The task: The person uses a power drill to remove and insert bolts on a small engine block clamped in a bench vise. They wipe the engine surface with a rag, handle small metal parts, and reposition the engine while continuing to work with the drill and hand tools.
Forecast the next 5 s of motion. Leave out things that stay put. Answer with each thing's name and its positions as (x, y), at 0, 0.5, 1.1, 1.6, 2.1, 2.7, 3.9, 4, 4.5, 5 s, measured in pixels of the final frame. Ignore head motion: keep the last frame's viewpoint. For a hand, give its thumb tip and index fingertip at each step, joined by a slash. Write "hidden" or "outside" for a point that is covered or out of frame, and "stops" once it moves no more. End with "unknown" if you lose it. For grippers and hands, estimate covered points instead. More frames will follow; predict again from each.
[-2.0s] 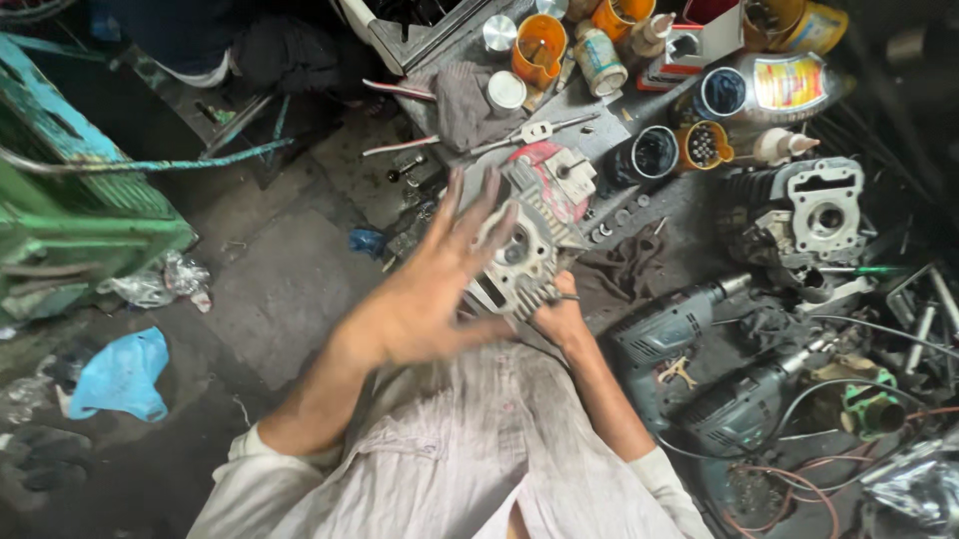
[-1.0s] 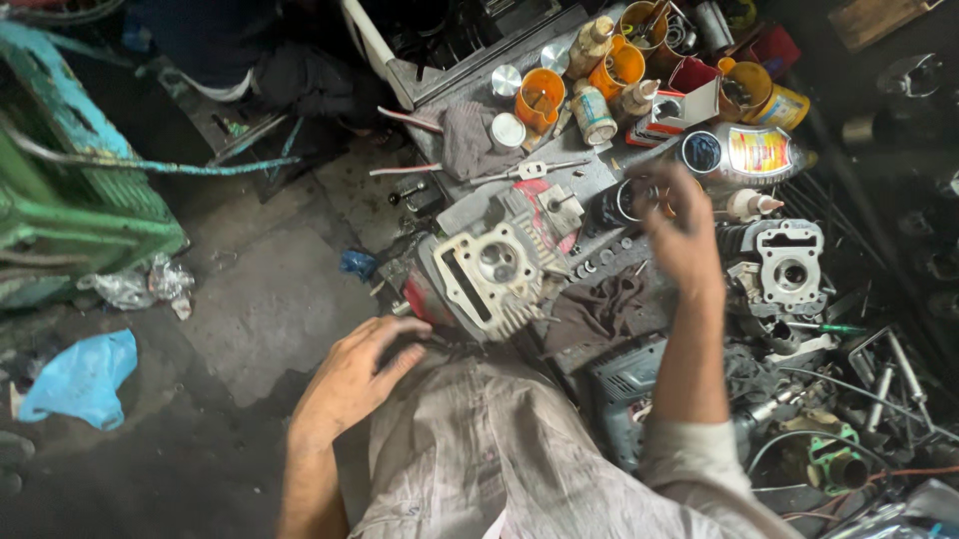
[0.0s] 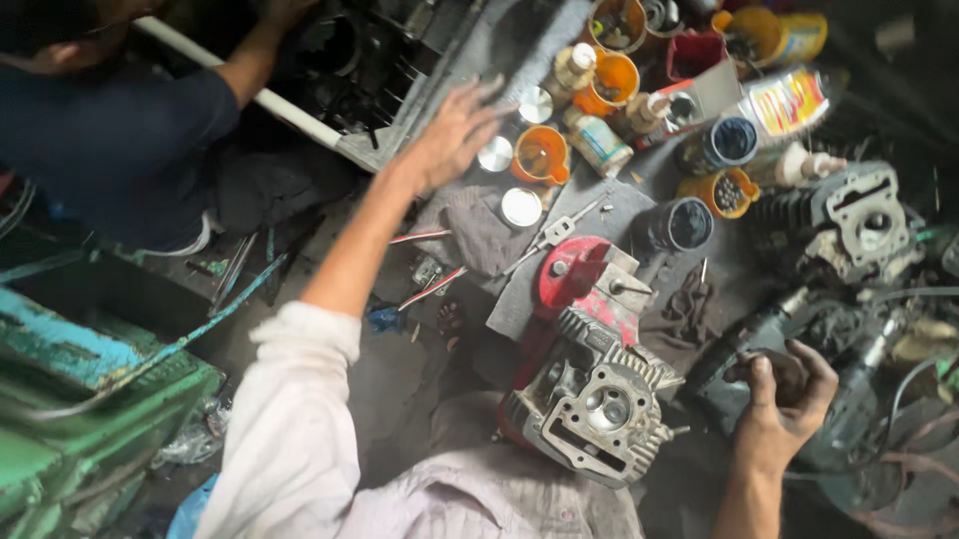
left hand: (497, 133)/(514, 106) (510, 129)/(534, 111) (394, 55)/(522, 61) (554, 402)/(550, 287) (648, 374)/(552, 306) (646, 356)/(533, 309) (533, 356)/(527, 351) (530, 349)/(528, 340) (556, 350)/(563, 325) (554, 363)/(568, 344)
right hand: (760, 361)/(791, 351) (700, 439)/(716, 427) (668, 393)/(673, 381) (582, 363)/(565, 348) (539, 327)/(522, 306) (529, 306)/(514, 295) (580, 324)/(569, 317) (583, 326)/(572, 317) (552, 328)/(569, 294) (565, 314)/(586, 282)

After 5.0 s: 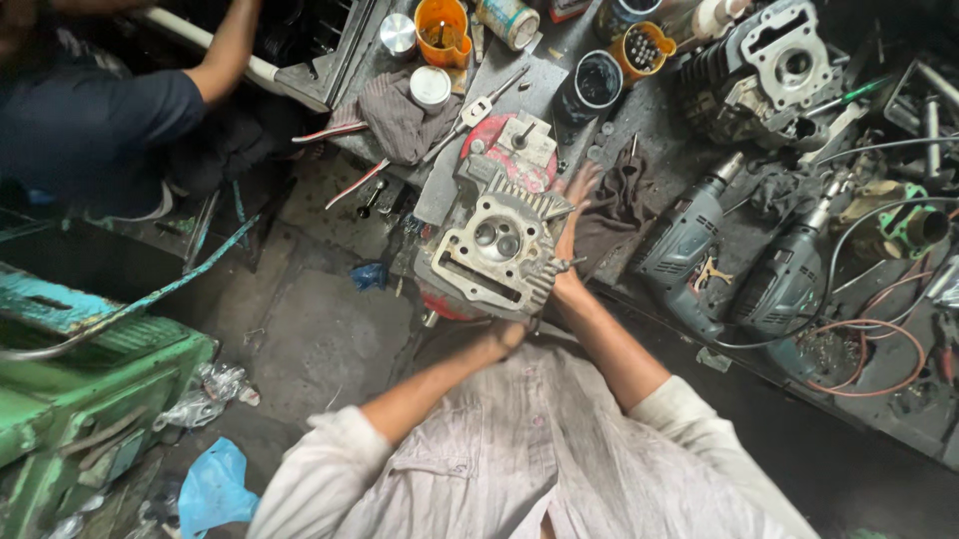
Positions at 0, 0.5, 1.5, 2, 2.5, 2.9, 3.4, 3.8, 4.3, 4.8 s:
grey-blue corded power drill: (683, 237) (683, 237) (676, 218) (654, 239) (592, 277) (575, 248) (570, 299) (572, 286) (565, 285) (556, 278)
left hand: (522, 287)/(537, 269) (520, 276)/(536, 260) (504, 322)/(494, 310) (608, 249)/(597, 230) (599, 275)/(593, 241) (515, 243)/(489, 234) (525, 260)/(529, 247) (523, 261)/(522, 242) (558, 255)/(552, 240) (526, 257)/(552, 238)
right hand: (526, 233)/(545, 200) (540, 230)/(583, 195) (636, 226)/(710, 221) (611, 268)/(663, 216) (599, 301)/(582, 267) (591, 301)/(580, 263) (597, 330)/(585, 297) (594, 314)/(588, 280) (575, 312)/(574, 274) (583, 302)/(571, 272)

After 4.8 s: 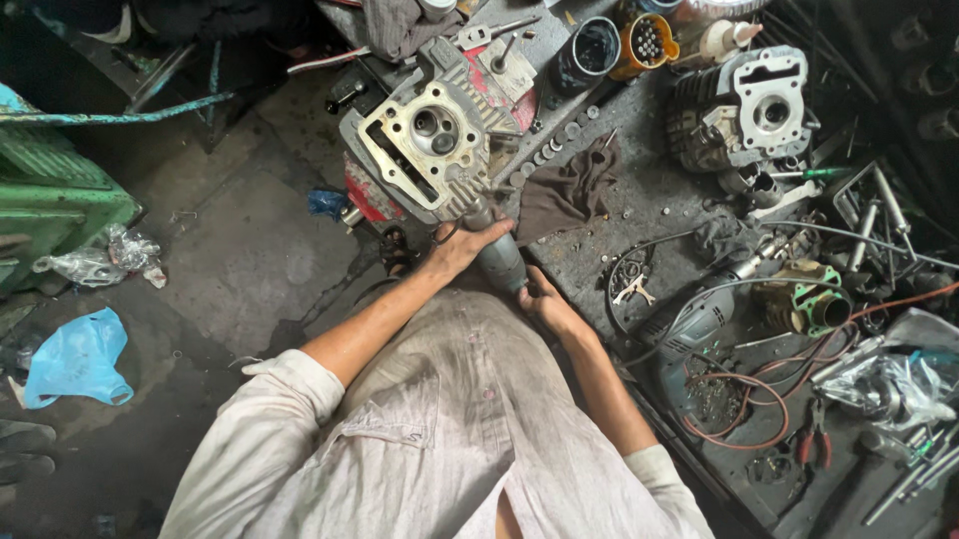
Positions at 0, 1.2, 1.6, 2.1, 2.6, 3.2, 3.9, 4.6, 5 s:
grey-blue corded power drill: (501, 258) (499, 248) (498, 243) (498, 242) (498, 244) (499, 246) (496, 240) stops
left hand: (482, 234)/(511, 223) (494, 171)/(494, 186) (488, 167)/(490, 176) (485, 170)/(487, 173) (486, 173)/(487, 170) (489, 178)/(489, 168) (491, 177)/(482, 157) (492, 180)/(493, 167) (479, 194)/(484, 181)
right hand: (519, 296)/(519, 266) (515, 285)/(520, 257) (518, 285)/(521, 257) (518, 288)/(521, 254) (517, 287)/(519, 255) (517, 285)/(521, 257) (517, 285)/(517, 252) (513, 281)/(518, 250) (506, 276)/(513, 251)

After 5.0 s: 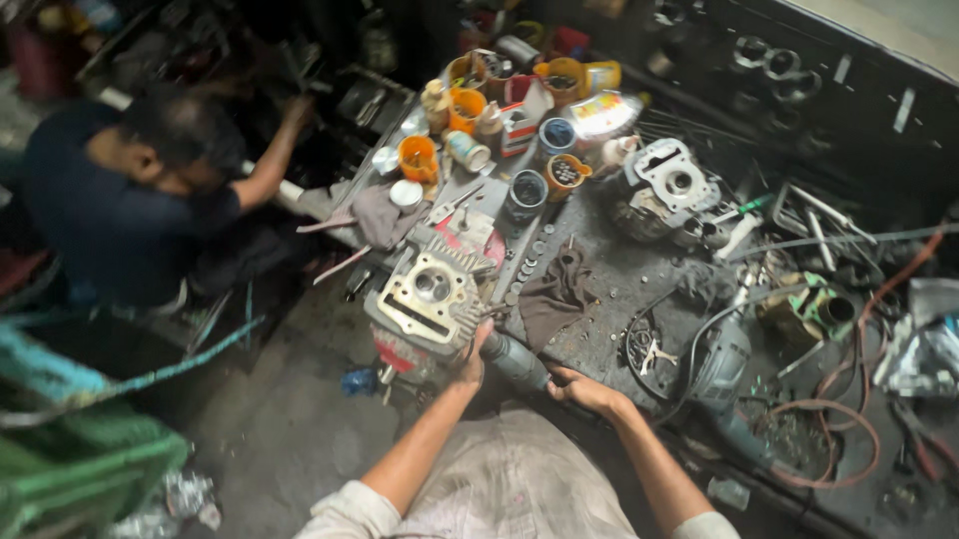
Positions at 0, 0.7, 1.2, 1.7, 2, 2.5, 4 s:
grey-blue corded power drill: (514, 361) (513, 356) (483, 329) (487, 318) (504, 308) (505, 295) (520, 309)
left hand: (489, 322)/(490, 310) (491, 354)/(472, 344) (487, 323)/(445, 319) (483, 306)/(455, 302) (494, 295)/(461, 291) (500, 284)/(469, 292) (507, 297)/(480, 303)
right hand: (542, 389)/(540, 364) (533, 380)/(528, 360) (516, 361)/(514, 369) (515, 356)/(511, 355) (519, 340)/(508, 334) (503, 324)/(496, 318) (531, 338)/(525, 328)

